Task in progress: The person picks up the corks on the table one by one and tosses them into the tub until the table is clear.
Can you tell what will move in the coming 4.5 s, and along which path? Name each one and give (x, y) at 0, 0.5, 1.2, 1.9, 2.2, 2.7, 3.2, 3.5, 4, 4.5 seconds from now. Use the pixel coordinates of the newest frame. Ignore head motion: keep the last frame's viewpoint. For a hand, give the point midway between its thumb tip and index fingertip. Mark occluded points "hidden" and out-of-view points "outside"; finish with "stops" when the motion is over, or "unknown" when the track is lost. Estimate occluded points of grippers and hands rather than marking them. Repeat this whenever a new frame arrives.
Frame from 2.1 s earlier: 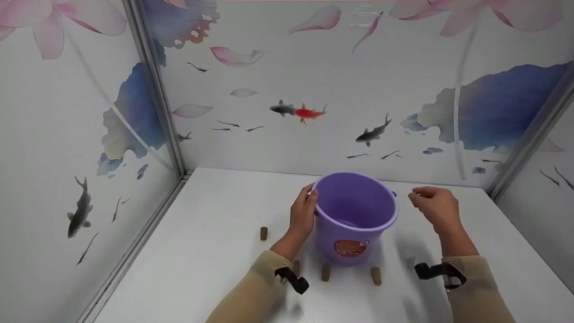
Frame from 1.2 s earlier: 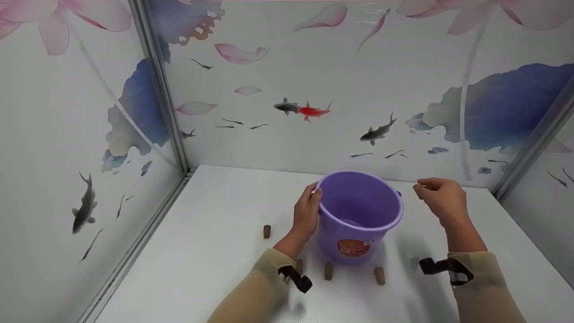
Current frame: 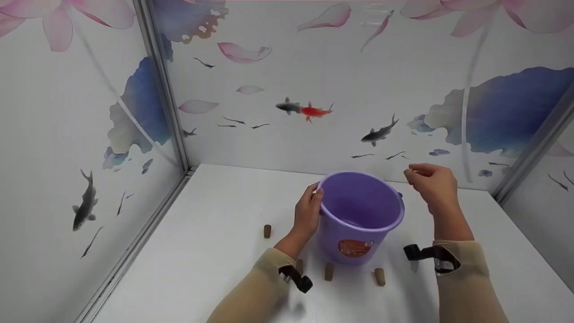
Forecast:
small brown cork: (407, 172) (398, 172) (383, 170) (368, 172) (366, 174) (367, 176) hidden hidden hidden hidden
right hand: (409, 169) (400, 169) (386, 168) (371, 169) (368, 171) (370, 175) (376, 177) (381, 178) (391, 181) (407, 188)

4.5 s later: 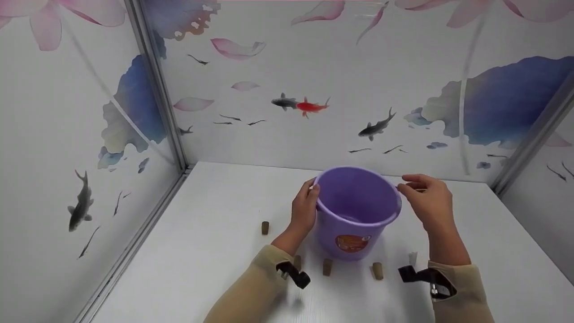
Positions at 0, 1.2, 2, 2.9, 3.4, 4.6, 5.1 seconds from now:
right hand: (404, 182) (415, 217) (407, 228) (404, 230) (396, 236) (383, 249) (379, 252)

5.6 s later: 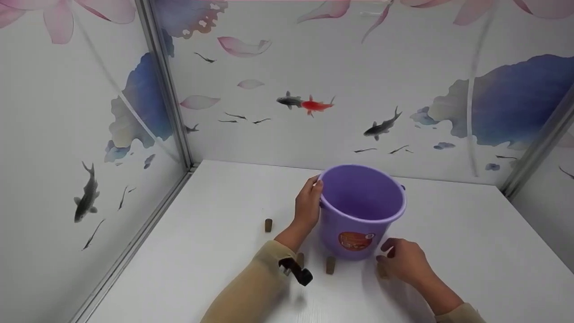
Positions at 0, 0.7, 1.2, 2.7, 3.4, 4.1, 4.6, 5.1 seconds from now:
small brown cork: (382, 270) (382, 270) (381, 271) (379, 271) (379, 272) (380, 271) (381, 261) (385, 257)
right hand: (383, 255) (381, 260) (380, 262) (383, 268) (383, 267) (384, 267) (385, 259) (390, 256)

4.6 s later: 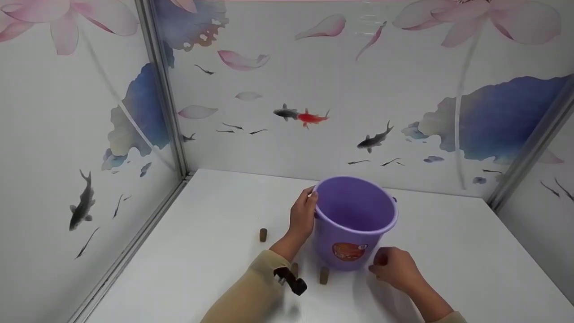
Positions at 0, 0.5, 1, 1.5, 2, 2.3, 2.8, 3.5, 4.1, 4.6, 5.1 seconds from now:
small brown cork: (373, 271) (378, 267) (382, 255) (388, 245) (391, 236) (394, 231) (400, 222) (406, 210) (407, 204) (409, 198) (408, 194)
right hand: (378, 269) (382, 266) (385, 255) (392, 246) (393, 237) (394, 229) (400, 224) (409, 212) (410, 206) (411, 201) (410, 197)

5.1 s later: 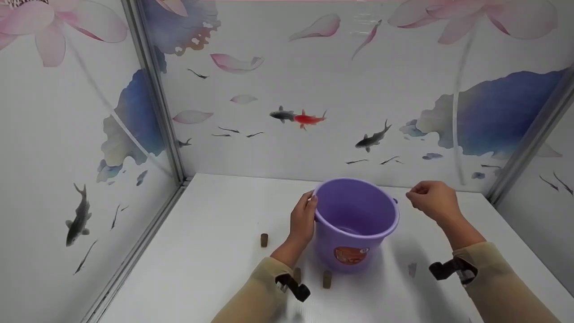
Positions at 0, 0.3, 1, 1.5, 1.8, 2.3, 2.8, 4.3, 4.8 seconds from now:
small brown cork: (409, 195) (407, 188) (401, 187) (394, 184) (388, 184) (383, 182) (375, 181) (356, 186) hidden
right hand: (411, 197) (409, 191) (403, 189) (396, 186) (390, 186) (386, 184) (377, 184) (359, 187) (360, 187)

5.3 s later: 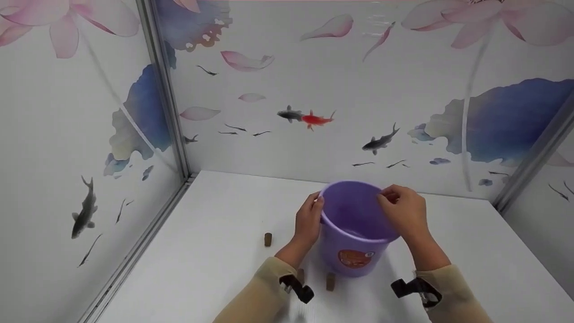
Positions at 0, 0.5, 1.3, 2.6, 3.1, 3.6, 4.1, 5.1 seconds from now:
left hand: (328, 196) (328, 196) (327, 195) (318, 189) (302, 193) (298, 207) (316, 224) (335, 272)
right hand: (384, 196) (413, 195) (404, 191) (394, 196) stops

